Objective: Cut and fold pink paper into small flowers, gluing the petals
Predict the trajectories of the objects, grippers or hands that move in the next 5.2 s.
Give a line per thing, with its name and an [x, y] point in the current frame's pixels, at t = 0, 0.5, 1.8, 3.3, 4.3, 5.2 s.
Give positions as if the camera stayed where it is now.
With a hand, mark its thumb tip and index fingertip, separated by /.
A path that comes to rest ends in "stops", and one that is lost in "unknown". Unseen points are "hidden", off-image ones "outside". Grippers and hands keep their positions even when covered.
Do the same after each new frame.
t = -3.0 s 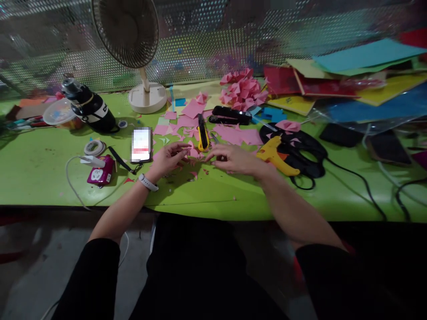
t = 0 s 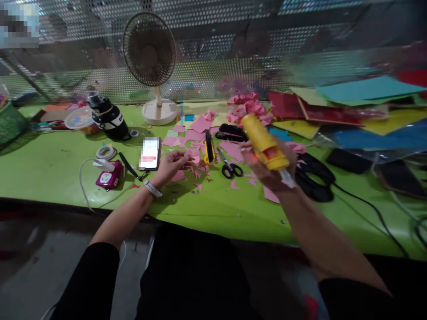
yellow hot glue gun: [263, 144] [214, 172] [214, 172] [277, 175] [278, 180] [278, 180]
right hand: [235, 157]/[230, 155] [210, 180]/[210, 178] [211, 177]/[214, 177] [281, 180]/[285, 174] [216, 181]/[214, 179] [219, 174]/[215, 173]

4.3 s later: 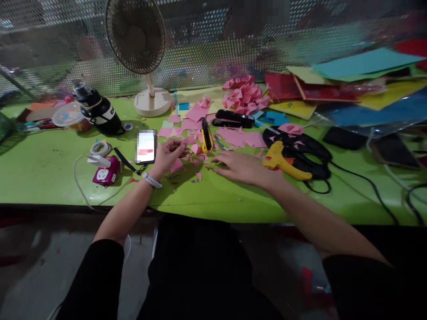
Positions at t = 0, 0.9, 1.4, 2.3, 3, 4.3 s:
small pink paper flower: [189, 141] [194, 148] [171, 130] [195, 149] stops
left hand: [189, 144]/[186, 146] [191, 149]/[189, 151] [171, 132]/[170, 134] [191, 151]/[189, 152] [195, 151]/[190, 142] [194, 154]/[191, 153]
right hand: [215, 168]/[212, 167] [218, 162]/[214, 161] [221, 147]/[222, 150] [204, 151]/[199, 153] [197, 152]/[197, 139] [198, 153]/[197, 144]

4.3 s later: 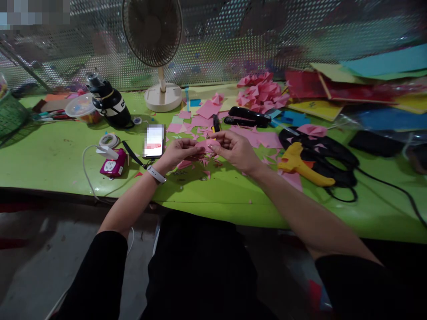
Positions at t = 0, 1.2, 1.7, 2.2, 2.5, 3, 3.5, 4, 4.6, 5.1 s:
black stapler: [248, 117] [248, 117] [248, 117] [239, 109] [242, 108] [227, 156] [237, 176] [249, 179] [256, 181] [257, 185]
small pink paper flower: [208, 145] [207, 144] [199, 142] [197, 141] [196, 140] [197, 142] [211, 166] [218, 176] stops
left hand: [204, 149]/[201, 149] [203, 148]/[200, 149] [197, 144]/[193, 146] [195, 144]/[193, 146] [193, 143]/[191, 145] [194, 145]/[190, 146] [209, 167]/[203, 167] [219, 176]/[213, 176] stops
right hand: [208, 148]/[208, 140] [208, 148]/[208, 139] [239, 122]/[236, 115] [239, 121]/[240, 112] [238, 118]/[242, 108] [233, 165]/[222, 154] [234, 180]/[224, 169] [225, 171]/[220, 157] [208, 151]/[204, 136] [208, 152]/[203, 142]

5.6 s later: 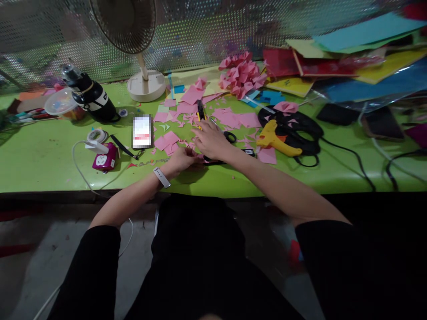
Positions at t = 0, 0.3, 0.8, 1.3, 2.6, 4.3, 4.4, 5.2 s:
black stapler: [227, 158] [227, 158] [226, 158] [226, 158] [226, 158] [223, 154] [223, 154] [230, 96]
small pink paper flower: [204, 159] [203, 159] [203, 159] [204, 160] [203, 160] [199, 158] [199, 158] [186, 117]
left hand: [205, 159]/[200, 160] [206, 159]/[201, 160] [206, 159]/[201, 160] [206, 159]/[200, 160] [205, 158]/[200, 160] [207, 124]/[213, 120] [196, 129]/[197, 130] [180, 121]/[178, 118]
right hand: [193, 138]/[189, 131] [193, 138]/[189, 132] [193, 138]/[189, 133] [193, 139]/[189, 134] [193, 139]/[189, 135] [198, 136]/[192, 133] [207, 132]/[200, 130] [223, 103]/[217, 94]

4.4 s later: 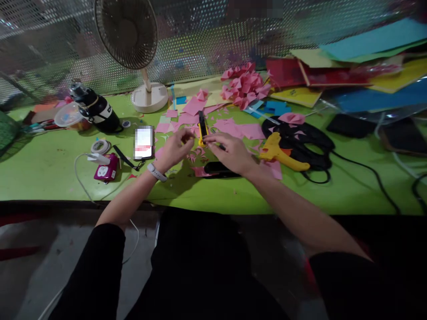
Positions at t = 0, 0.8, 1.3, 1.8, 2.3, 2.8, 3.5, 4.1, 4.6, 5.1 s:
black stapler: [223, 170] [232, 111] [227, 111] [230, 114] stops
small pink paper flower: [199, 172] [187, 131] [192, 144] [196, 142] [198, 143] [197, 149] [199, 151] [197, 150] [195, 149] [195, 147]
left hand: [196, 143]/[198, 143] [181, 135]/[179, 132] [188, 145]/[186, 143] [190, 143]/[189, 139] [192, 143]/[192, 138] [195, 148]/[195, 140] [199, 159]/[202, 144] [200, 157]/[199, 145] [196, 153]/[196, 138] [195, 150]/[194, 133]
right hand: [208, 146]/[201, 144] [225, 117]/[218, 108] [219, 112]/[220, 108] [200, 145]/[201, 145] [201, 145]/[201, 145] [197, 153]/[197, 151] [200, 153]/[195, 146] [199, 150]/[195, 146] [200, 149]/[195, 136] [198, 151]/[194, 134]

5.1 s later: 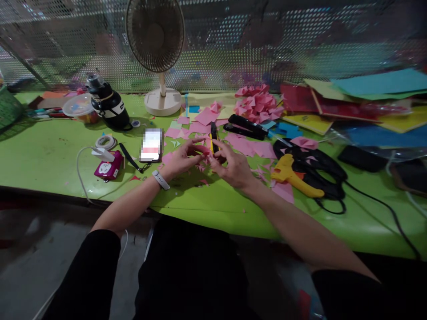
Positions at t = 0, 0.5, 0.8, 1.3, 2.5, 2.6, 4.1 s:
left hand: [206, 158]/[207, 140] [201, 160]/[210, 136] [204, 163]/[213, 142] [203, 155]/[206, 148] stops
right hand: [210, 159]/[207, 141] [209, 161]/[205, 144] [210, 161]/[209, 142] [214, 156]/[212, 141] [211, 160]/[212, 158] stops

